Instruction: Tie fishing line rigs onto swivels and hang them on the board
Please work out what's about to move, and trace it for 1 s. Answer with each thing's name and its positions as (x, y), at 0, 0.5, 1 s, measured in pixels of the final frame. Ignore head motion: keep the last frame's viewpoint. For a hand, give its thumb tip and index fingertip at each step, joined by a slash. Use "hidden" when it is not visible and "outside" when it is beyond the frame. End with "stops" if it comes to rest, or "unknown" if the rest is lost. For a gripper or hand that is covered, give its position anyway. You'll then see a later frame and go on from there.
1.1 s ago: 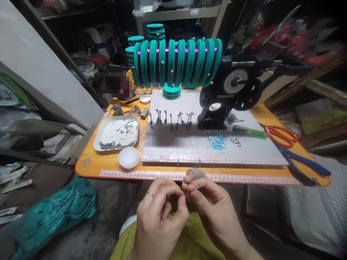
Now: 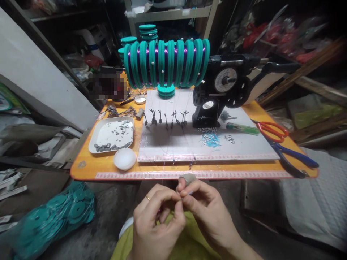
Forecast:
right hand: (182, 198)/(185, 197) (182, 203)/(185, 199) (182, 211)/(186, 203)

